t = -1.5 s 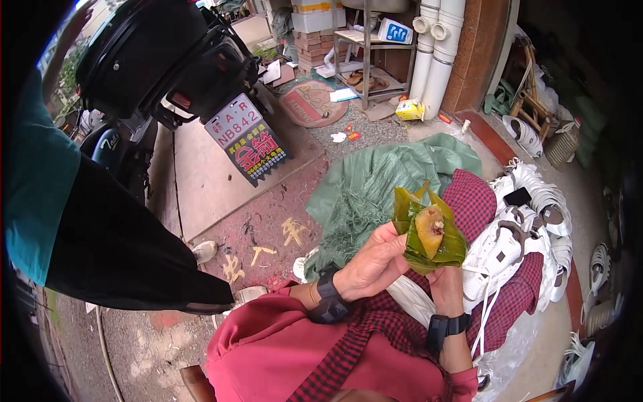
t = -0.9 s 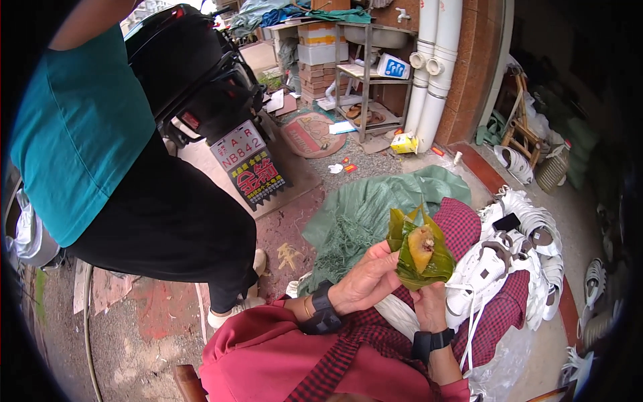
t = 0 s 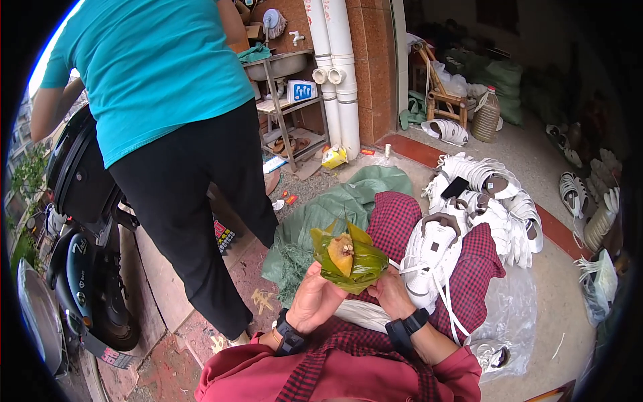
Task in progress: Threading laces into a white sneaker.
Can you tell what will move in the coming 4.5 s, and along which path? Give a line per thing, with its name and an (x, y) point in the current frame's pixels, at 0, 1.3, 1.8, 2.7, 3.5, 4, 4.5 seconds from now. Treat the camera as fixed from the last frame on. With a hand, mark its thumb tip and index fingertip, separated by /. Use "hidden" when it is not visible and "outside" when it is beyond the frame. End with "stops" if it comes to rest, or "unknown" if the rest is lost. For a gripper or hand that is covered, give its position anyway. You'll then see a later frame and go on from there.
rice dumpling in green leaf wrapper: (348, 258) (339, 249) (337, 253) (293, 243) (299, 242) (306, 244) (292, 233)
right hand: (374, 265)/(363, 257) (369, 264)/(361, 258) (365, 269)/(360, 262) (379, 257)/(361, 262) (370, 261)/(358, 261) (371, 263)/(361, 262) (463, 255)/(428, 255)

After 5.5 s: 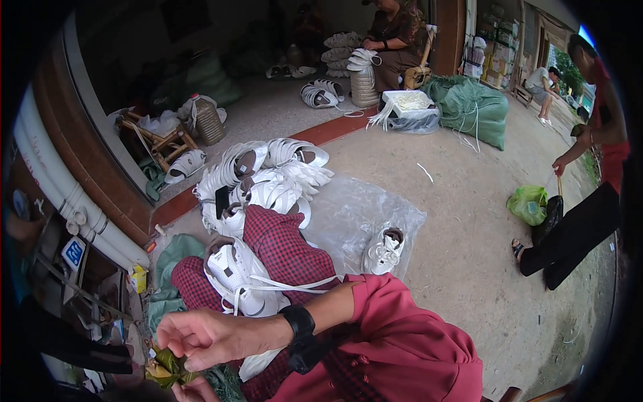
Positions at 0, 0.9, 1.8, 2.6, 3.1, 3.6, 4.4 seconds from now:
rice dumpling in green leaf wrapper: (169, 367) (176, 355) (183, 367) (182, 367) (176, 352) (176, 367) hidden
left hand: (178, 381)/(170, 372) (177, 372)/(180, 366) (188, 384)/(171, 366) (186, 382)/(170, 364) (178, 365)/(164, 346) (179, 379)/(165, 361) (191, 334)/(202, 324)
right hand: (194, 366)/(170, 351) (213, 349)/(211, 353) (217, 349)/(218, 358) (226, 354)/(220, 355) (230, 356)/(224, 356) (228, 361)/(218, 357) (214, 357)/(208, 358)

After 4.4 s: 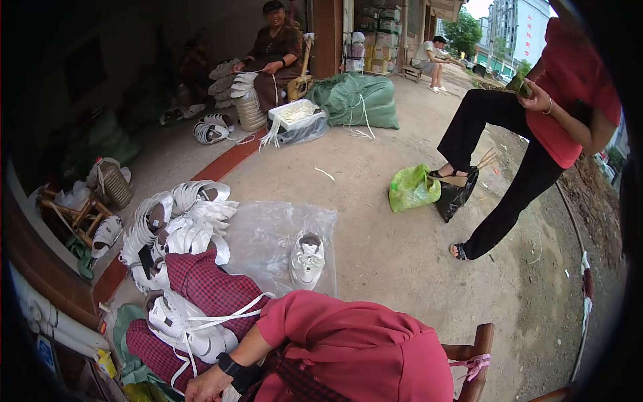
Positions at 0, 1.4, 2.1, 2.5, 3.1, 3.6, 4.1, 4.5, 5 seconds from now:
rice dumpling in green leaf wrapper: hidden outside (156, 393) (159, 386) (153, 381) (153, 384) (154, 377) (156, 381) (151, 375)
left hand: (168, 396)/(173, 383) outside outside/(149, 395) (169, 397)/(158, 389) (159, 393)/(150, 392) outside/(153, 399) (169, 401)/outside (179, 387)/(152, 392) (178, 386)/(155, 400)
right hand: outside (191, 395)/(187, 396) outside/(160, 389) (156, 367)/(150, 372) (147, 358)/(144, 363) (148, 356)/(143, 361) (153, 363)/(149, 367) (155, 370)/(151, 373) (157, 368)/(150, 369)

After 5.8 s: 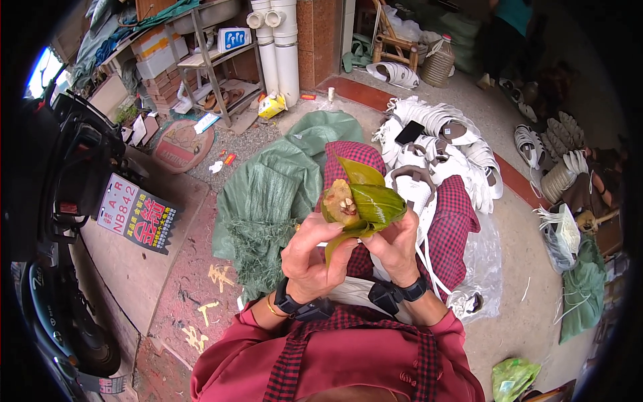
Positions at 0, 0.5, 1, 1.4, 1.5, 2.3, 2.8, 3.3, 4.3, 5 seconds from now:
rice dumpling in green leaf wrapper: (362, 204) (383, 224) (506, 236) (507, 225) (502, 249) (472, 227) (566, 304) (524, 382) (543, 371) hidden
left hand: (354, 238)/(337, 225) (359, 264)/(370, 265) (354, 300)/(342, 304) (370, 313)/(359, 325) (340, 328)/(336, 331) (339, 300)/(355, 303) (338, 216)/(338, 201) (397, 153)/(407, 144) (317, 101)/(358, 100) (311, 127)/(348, 134)
right hand: (359, 235)/(361, 199) (393, 245)/(376, 209) (469, 323)/(430, 319) (442, 305)/(410, 253) (427, 330)/(400, 280) (461, 251)/(439, 205) (558, 300)/(560, 289) (515, 377)/(513, 379) (498, 304)/(495, 290) (486, 220)/(484, 206)

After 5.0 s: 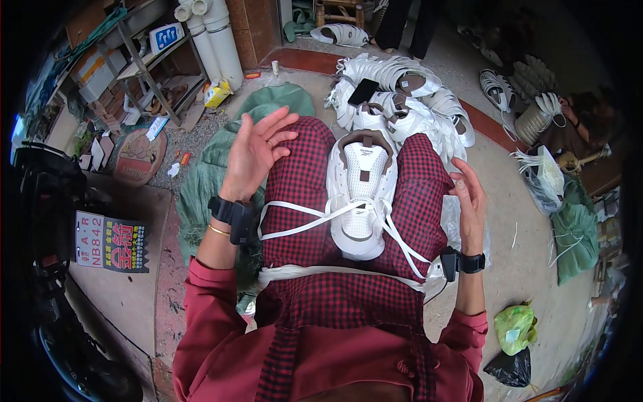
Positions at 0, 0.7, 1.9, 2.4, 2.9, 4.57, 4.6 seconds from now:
left hand: (242, 112)/(286, 109) (292, 139)/(272, 107) (262, 122)/(262, 115) (350, 124)/(368, 101) (359, 249)/(376, 235) (276, 260)/(287, 260) (278, 254)/(288, 257)
right hand: (460, 179)/(456, 162) (433, 173)/(440, 149) (437, 200)/(433, 187) (410, 172)/(407, 141) (378, 190)/(366, 182) (355, 259)/(340, 238) (352, 258)/(337, 238)

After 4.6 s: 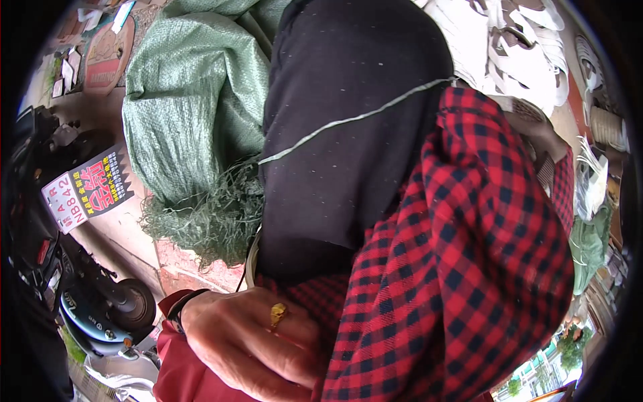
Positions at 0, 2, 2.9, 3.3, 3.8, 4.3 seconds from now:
left hand: (285, 395)/(302, 394) (302, 20)/outside (374, 19)/outside (375, 12)/(385, 2) (296, 83)/(309, 8) (294, 70)/(271, 72)
right hand: (390, 293)/(378, 262) (505, 221)/(520, 201) (520, 163)/(522, 135) (518, 149)/(518, 134) (530, 159)/(529, 138) (537, 159)/(535, 142)

